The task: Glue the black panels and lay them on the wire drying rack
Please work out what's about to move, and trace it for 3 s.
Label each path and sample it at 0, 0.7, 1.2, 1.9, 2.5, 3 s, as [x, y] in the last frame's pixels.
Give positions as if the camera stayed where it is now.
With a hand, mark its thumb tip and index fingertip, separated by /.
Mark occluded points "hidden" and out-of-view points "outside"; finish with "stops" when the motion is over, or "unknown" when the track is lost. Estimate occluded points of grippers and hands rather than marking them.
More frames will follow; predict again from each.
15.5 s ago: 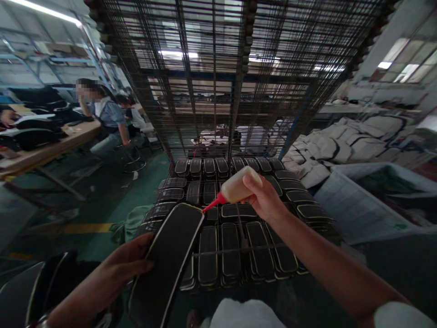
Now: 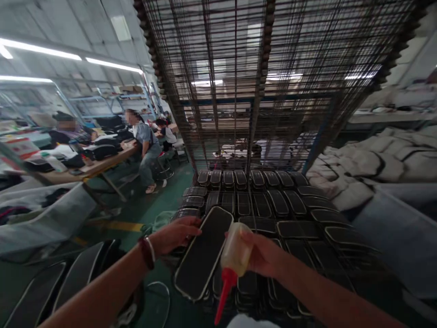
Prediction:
glue bottle with red nozzle: [236, 251] [253, 197] [248, 199] [251, 202] [240, 228] [235, 245]
black panel with white edging: [204, 252] [193, 253] [191, 249] [195, 238] [192, 252] [190, 243]
left hand: [206, 233]/[206, 228] [193, 246]/[201, 234] [190, 244]/[200, 232] [196, 235]/[202, 224] [197, 234]/[202, 224] [190, 230]/[193, 220]
right hand: [241, 233]/[230, 237] [259, 189]/[253, 190] [251, 195]/[248, 181] [256, 193]/[255, 194] [245, 222]/[244, 213] [239, 244]/[239, 223]

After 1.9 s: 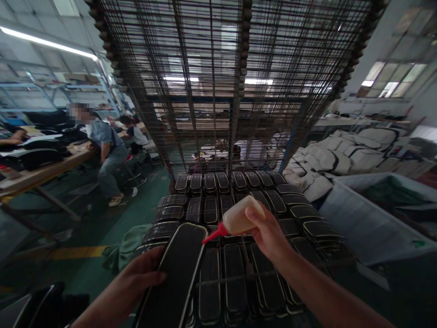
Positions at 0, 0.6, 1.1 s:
glue bottle with red nozzle: [241, 217] [231, 252] [227, 276]
black panel with white edging: [174, 276] [171, 296] [167, 281]
left hand: [174, 273]/[183, 252] [176, 269]/[182, 251] [167, 262]/[171, 246]
right hand: [248, 207]/[244, 205] [237, 246]/[233, 230] [232, 277]/[229, 243]

